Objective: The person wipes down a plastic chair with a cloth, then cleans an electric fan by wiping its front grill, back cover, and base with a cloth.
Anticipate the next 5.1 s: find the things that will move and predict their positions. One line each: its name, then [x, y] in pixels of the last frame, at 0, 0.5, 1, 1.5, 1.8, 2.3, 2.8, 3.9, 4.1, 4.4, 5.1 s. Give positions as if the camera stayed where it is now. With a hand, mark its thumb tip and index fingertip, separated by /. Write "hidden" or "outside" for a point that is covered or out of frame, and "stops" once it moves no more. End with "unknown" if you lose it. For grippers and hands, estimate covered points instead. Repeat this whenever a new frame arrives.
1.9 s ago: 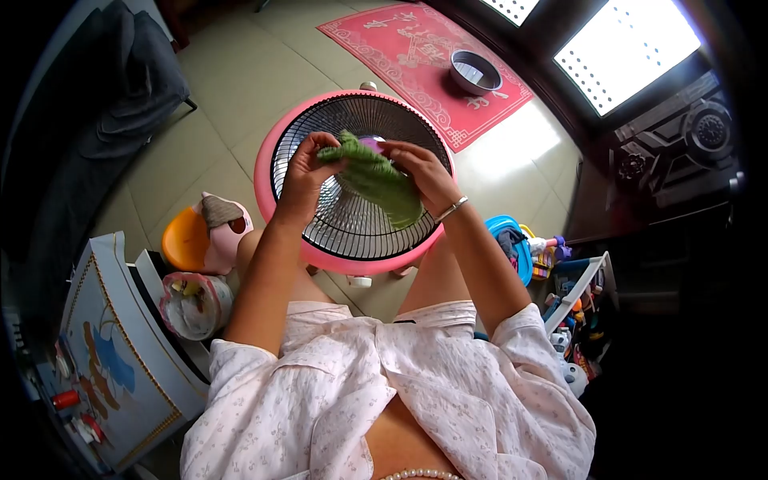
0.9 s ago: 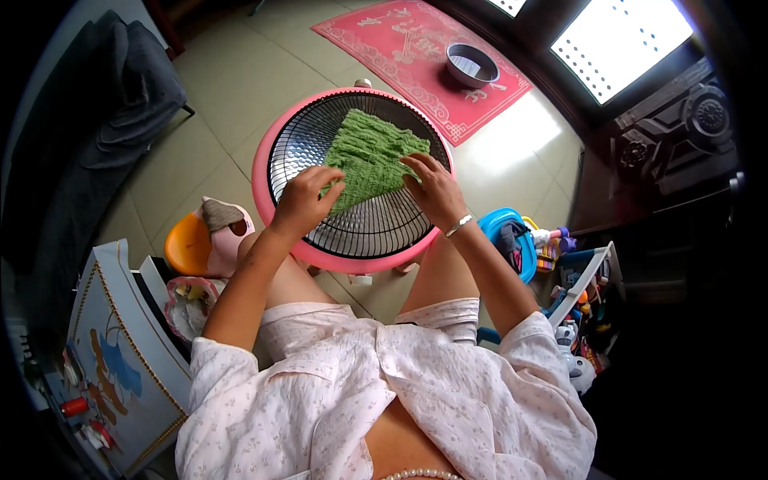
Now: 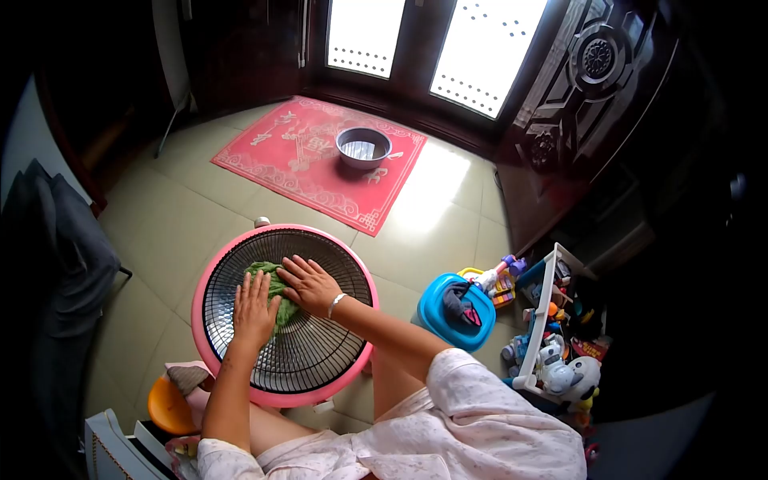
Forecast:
green cloth: [274, 292] [285, 331] [250, 307] [259, 373] [234, 343] [243, 358] [274, 334] [287, 316] [290, 266] [325, 310] [241, 319]
gray and pink cloth: [460, 305] [460, 305] [460, 305] [460, 305] [460, 305] [460, 305] [460, 305] [460, 305] [454, 300] [452, 304] [406, 290]
left hand: [281, 299]/[267, 274] [291, 358]/[291, 340] [239, 313]/[247, 293] [250, 399]/[258, 388] [200, 325]/[207, 314] [249, 388]/[251, 388] [239, 305]/[239, 297] [282, 320]/[278, 312] [289, 282]/[283, 273] [331, 312]/[337, 302] [275, 318]/[259, 293]
right hand: [287, 293]/[282, 270] [311, 352]/[299, 340] [269, 312]/[259, 298] [278, 395]/[274, 388] [233, 314]/[227, 304] [263, 386]/[265, 381] [283, 295]/[277, 280] [423, 303]/[423, 293] [449, 304]/[462, 287] [454, 318]/[461, 303] [427, 271]/[408, 261]

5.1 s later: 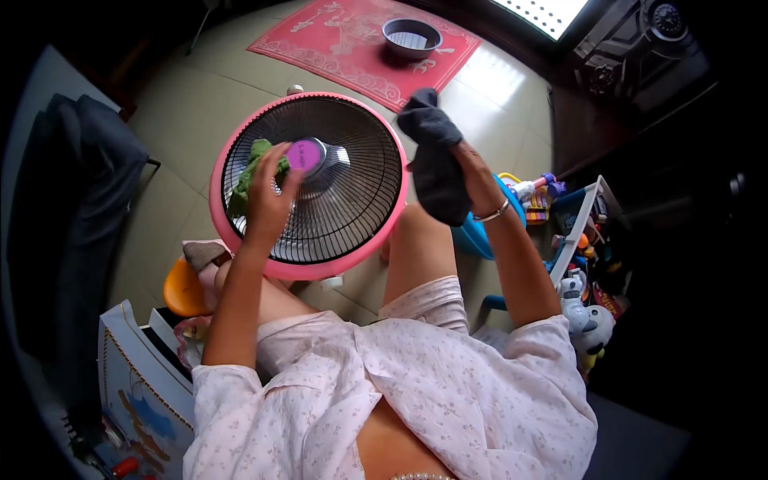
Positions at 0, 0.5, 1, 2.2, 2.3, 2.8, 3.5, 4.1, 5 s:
green cloth: [250, 175] [228, 205] [265, 163] [256, 142] [272, 148] [311, 103] [350, 137] [331, 162] [359, 175]
gray and pink cloth: [434, 156] [347, 166] [344, 163] [350, 148] [338, 160] [376, 135] [379, 160] [357, 189] [492, 208]
left hand: [286, 172]/[272, 145] [289, 158]/[287, 147] [270, 160]/[259, 134] [256, 154]/[256, 140] [274, 156]/[278, 138] [326, 104]/[335, 96] [354, 148]/[373, 139] [332, 184]/[355, 172] [357, 163]/[356, 143]
right hand: [460, 138]/[441, 127] [387, 175]/[374, 149] [385, 135]/[394, 100] [344, 155]/[343, 146] [330, 172]/[330, 160] [376, 136]/[385, 124] [383, 171]/[386, 150] [363, 202]/[363, 175] [466, 182]/[470, 174]

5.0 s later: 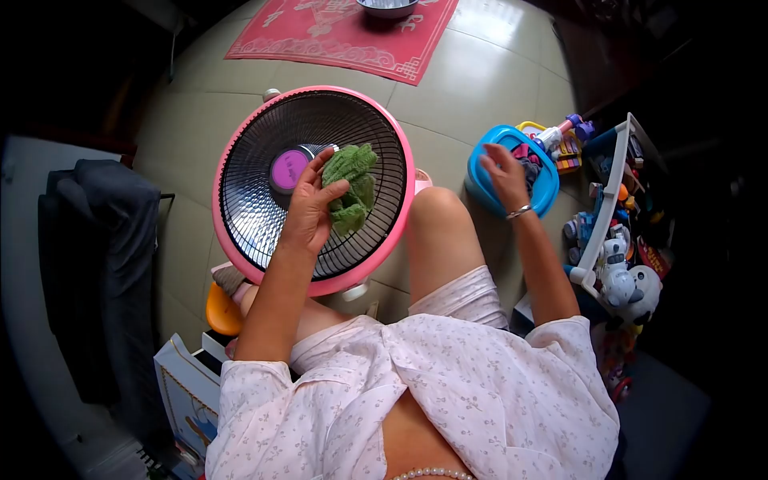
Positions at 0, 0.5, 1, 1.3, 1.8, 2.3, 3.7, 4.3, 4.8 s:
green cloth: [349, 185] [351, 158] [335, 133] [333, 145] [328, 145] [340, 165] [296, 120] [329, 84] [236, 117]
pink electric fan: [313, 190] [313, 190] [313, 190] [313, 190] [313, 190] [313, 190] [302, 189] [302, 191] [297, 193]
left hand: [341, 174]/[337, 149] [299, 154]/[308, 142] [277, 141]/[257, 124] [278, 152]/[257, 131] [351, 172]/[313, 135] [343, 202]/[336, 175] [293, 178]/[267, 152] [297, 191]/[266, 159] [289, 191]/[258, 164]
right hand: [481, 155]/[484, 143] [396, 130]/[387, 135] [408, 75]/[400, 70] [387, 115]/[392, 90] [331, 138]/[338, 107] [356, 179]/[355, 158] [267, 136]/[267, 128] [324, 78]/[330, 71] [218, 140]/[225, 140]

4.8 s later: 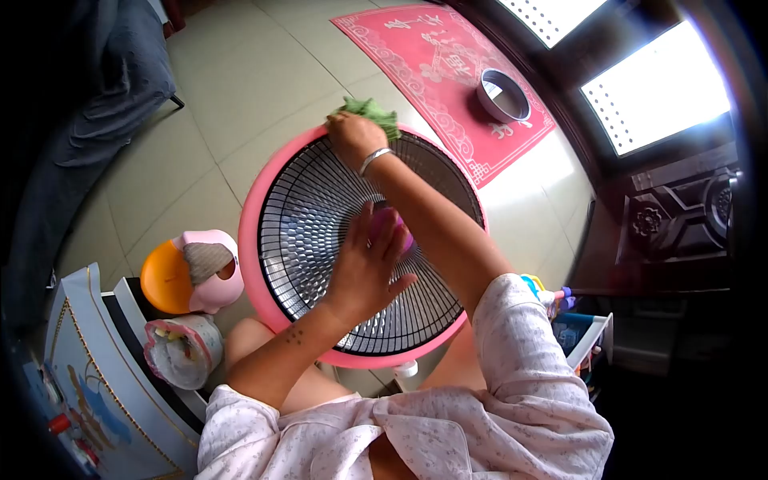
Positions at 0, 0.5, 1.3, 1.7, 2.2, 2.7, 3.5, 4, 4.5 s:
green cloth: [370, 118] [323, 141] [508, 275] [519, 333] [491, 315] [523, 229] [483, 301] [497, 286] [491, 302]
pink electric fan: [362, 244] [391, 241] [407, 259] [414, 270] [415, 268] [415, 265] [440, 279] [456, 289] [466, 290]
right hand: [330, 122]/[331, 125] [341, 134]/[337, 134] [513, 302]/[515, 285] [548, 318]/[543, 309] [476, 330]/[498, 310] [504, 244]/[512, 224] [496, 288]/[485, 279] [522, 263]/[506, 259] [516, 263]/[497, 259]

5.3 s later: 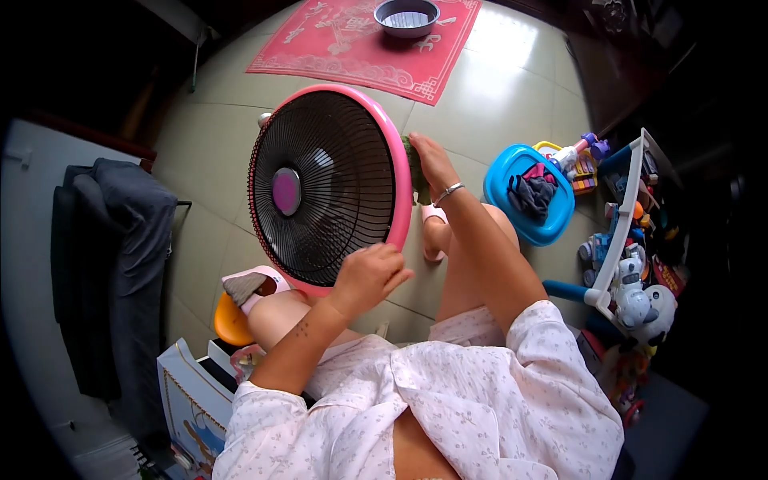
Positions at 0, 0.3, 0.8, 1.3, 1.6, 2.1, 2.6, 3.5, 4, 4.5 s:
green cloth: [415, 170] [416, 171] [415, 175] [414, 166] [427, 139] [398, 133] hidden hidden [425, 160] [399, 178]
pink electric fan: [329, 190] [329, 190] [333, 186] [333, 186] [333, 186] [327, 188] [332, 186] [330, 199] stops
left hand: [402, 260]/[401, 255] [340, 148]/[343, 141] [332, 113]/[328, 109] [367, 102]/[363, 127] [360, 175]/[354, 167] [327, 112]/[327, 108] [318, 97]/[310, 97] [354, 216]/[327, 180] [346, 291]/[351, 297] [325, 279]/[346, 273]
right hand: [412, 130]/[399, 138] [411, 129]/[397, 140] [407, 128]/[393, 138] [412, 125]/[398, 133] [435, 114]/[434, 104] [389, 125]/[383, 126] [386, 130]/[382, 127] [391, 131]/[380, 141] [427, 132]/[427, 127] [406, 203]/[391, 189]

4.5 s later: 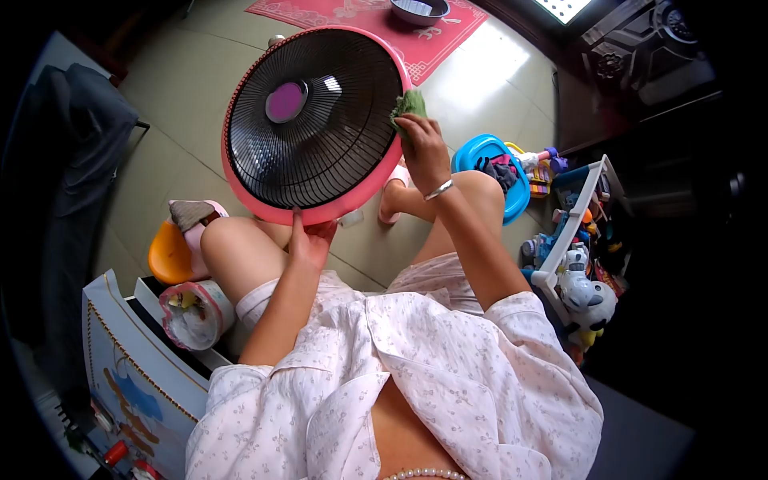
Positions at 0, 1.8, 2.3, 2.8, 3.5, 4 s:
green cloth: [409, 110] [351, 203] [330, 167] [317, 122] [392, 107] [390, 128]
pink electric fan: [318, 127] [298, 131] [286, 125] [266, 120] [322, 106] [325, 103]
left hand: [294, 204]/[315, 204] [277, 209]/[312, 194] [325, 199]/[328, 186] [360, 199]/[362, 183] [330, 192]/[333, 196] [358, 199]/[361, 190]
right hand: [408, 134]/[400, 118] [371, 205]/[349, 188] [354, 152]/[345, 130] [319, 147]/[305, 103] [383, 100]/[382, 67] [378, 109]/[384, 81]

